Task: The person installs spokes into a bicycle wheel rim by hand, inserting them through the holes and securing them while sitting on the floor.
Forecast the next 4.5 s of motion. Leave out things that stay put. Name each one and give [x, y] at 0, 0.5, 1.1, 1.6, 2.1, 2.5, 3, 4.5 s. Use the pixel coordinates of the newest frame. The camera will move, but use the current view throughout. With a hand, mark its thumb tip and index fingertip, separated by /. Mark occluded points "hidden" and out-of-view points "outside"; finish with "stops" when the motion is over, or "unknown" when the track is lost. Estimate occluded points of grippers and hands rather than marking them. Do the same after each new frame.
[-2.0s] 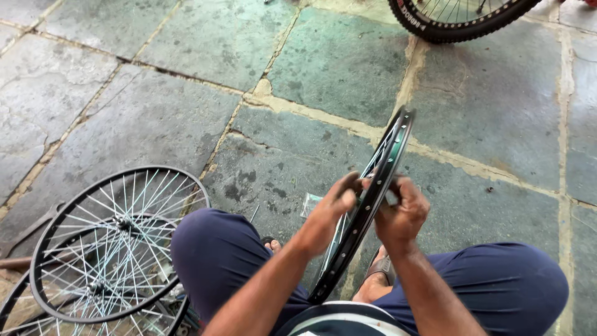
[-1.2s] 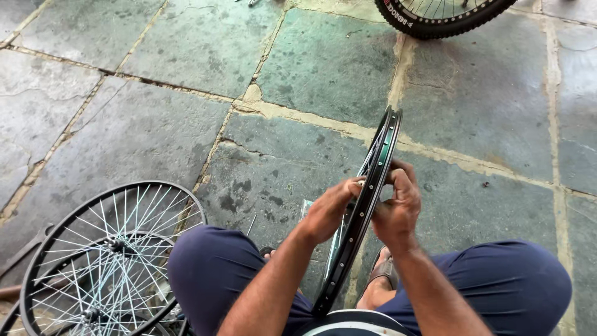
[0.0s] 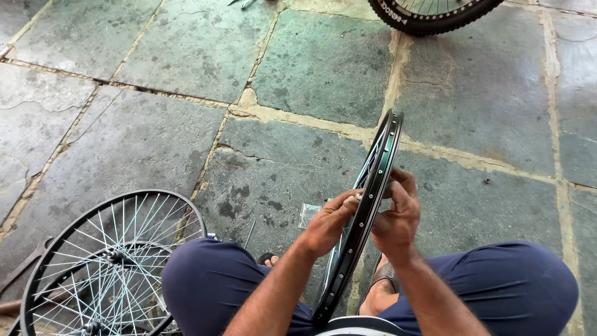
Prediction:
black spoked bicycle wheel: [359, 218] [360, 219] [370, 188] [363, 185] [372, 208] [371, 211] [362, 209] [362, 206]
left hand: [354, 200]/[371, 195] [348, 194]/[363, 189] [355, 233]/[349, 175] [364, 227]/[345, 183] [369, 247]/[356, 190] [365, 253]/[337, 197] [362, 258]/[327, 198] [353, 280]/[337, 228]
right hand: [361, 202]/[375, 180] [359, 209]/[366, 187] [375, 197]/[378, 187] [365, 203]/[358, 198] [376, 215]/[375, 203] [364, 225]/[371, 203] [359, 209]/[367, 198] [368, 218]/[359, 195]

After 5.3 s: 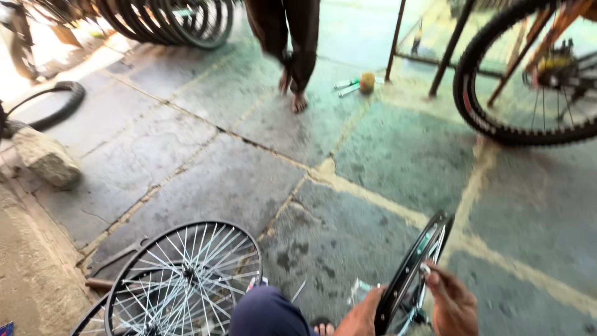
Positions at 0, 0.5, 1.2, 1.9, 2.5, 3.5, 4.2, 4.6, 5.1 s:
black spoked bicycle wheel: [410, 285] [414, 306] [429, 313] [465, 318] [482, 325] outside outside [435, 335] outside
small round metal spoke key: [424, 270] [407, 264] [370, 238] [370, 238] [360, 267] [468, 294] [435, 321] [428, 320] [438, 322]
left hand: [397, 331]/[388, 284] outside/[395, 306] outside/[415, 293] [368, 273]/[362, 253] [361, 277]/[362, 270] outside/[431, 286] outside/[396, 293] outside/[402, 295] outside/[402, 301]
right hand: [435, 281]/[432, 270] [421, 299]/[422, 289] [438, 332]/[432, 317] outside/[529, 335] outside [481, 301]/[481, 294] [425, 332]/[436, 322] [417, 335]/[430, 323] [453, 325]/[440, 312]

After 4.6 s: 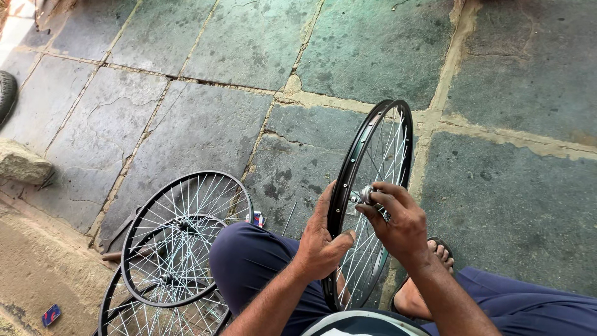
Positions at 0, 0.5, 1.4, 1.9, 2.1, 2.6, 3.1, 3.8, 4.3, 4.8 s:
black spoked bicycle wheel: [370, 205] [371, 208] [364, 206] [363, 206] [367, 206] [364, 206] [368, 206] [369, 210] [354, 212] [354, 211]
left hand: [350, 235]/[336, 181] [369, 245]/[336, 185] [360, 256]/[332, 199] [357, 262]/[346, 236] [360, 265]/[346, 240] [356, 265]/[343, 240] [361, 269]/[348, 245] [350, 277]/[345, 234] [350, 243]/[337, 183] [361, 240]/[329, 183]
right hand: [358, 210]/[369, 197] [388, 193]/[377, 185] [365, 202]/[378, 203] [362, 204]/[365, 187] [355, 214]/[356, 196] [368, 214]/[364, 200] [388, 214]/[378, 191] [372, 216]/[384, 198] [378, 205]/[371, 192] [358, 218]/[361, 207]

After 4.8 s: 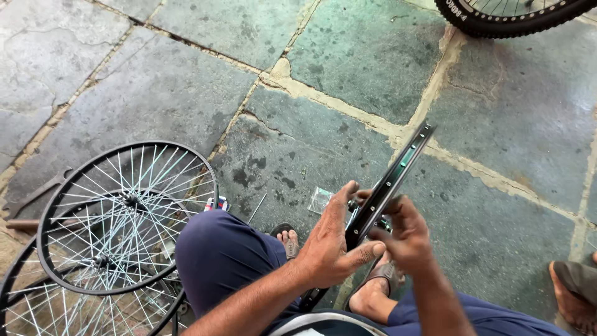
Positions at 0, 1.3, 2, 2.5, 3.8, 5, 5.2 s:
black spoked bicycle wheel: [369, 215] [377, 210] [377, 208] [379, 208] [384, 215] stops
left hand: [380, 247]/[348, 181] [379, 251]/[346, 184] [381, 253]/[348, 183] [371, 260]/[367, 199] [347, 285]/[346, 239] stops
right hand: [367, 221]/[373, 211] [383, 226]/[367, 205] [389, 215]/[381, 197] [390, 210]/[381, 200] [402, 220]/[396, 210] [387, 230]/[382, 206] [377, 216]/[387, 209]

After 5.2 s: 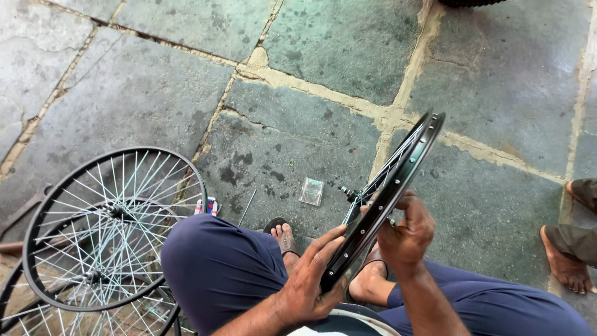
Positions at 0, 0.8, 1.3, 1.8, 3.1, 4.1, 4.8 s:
black spoked bicycle wheel: [379, 205] [372, 209] [368, 204] [364, 202] [358, 200] [364, 198] [369, 199]
left hand: [345, 283]/[340, 240] [382, 232]/[371, 189] [379, 244]/[338, 181] [377, 245]/[331, 182] [369, 243]/[327, 183] [374, 245]/[330, 184] [380, 253]/[341, 187]
right hand: [373, 210]/[383, 202] [405, 201]/[413, 194] [394, 201]/[381, 191] [360, 211]/[350, 195] [370, 213]/[371, 198] [370, 219]/[349, 197] [388, 214]/[367, 193]

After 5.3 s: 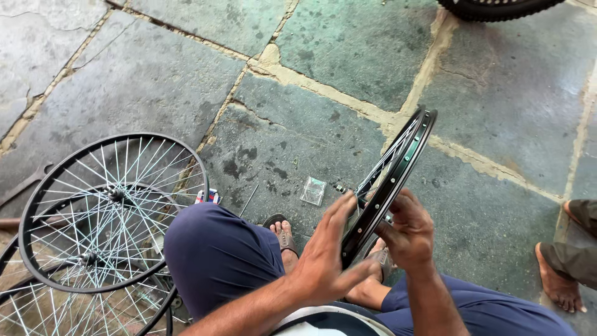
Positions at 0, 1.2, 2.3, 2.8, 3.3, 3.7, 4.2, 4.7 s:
black spoked bicycle wheel: [379, 198] [366, 202] [373, 202] [372, 202] [373, 206] [371, 203] stops
left hand: [369, 265]/[346, 203] [368, 244]/[336, 175] [379, 252]/[342, 180] [380, 251]/[343, 182] [380, 253]/[343, 185] [350, 276]/[349, 225] [357, 249]/[358, 188] [372, 251]/[340, 184]
right hand: [374, 226]/[381, 198] [357, 202]/[354, 183] [369, 197]/[389, 193] [381, 212]/[389, 195] [386, 215]/[369, 197] [385, 193]/[372, 187] [385, 216]/[391, 203] [364, 206]/[378, 201]

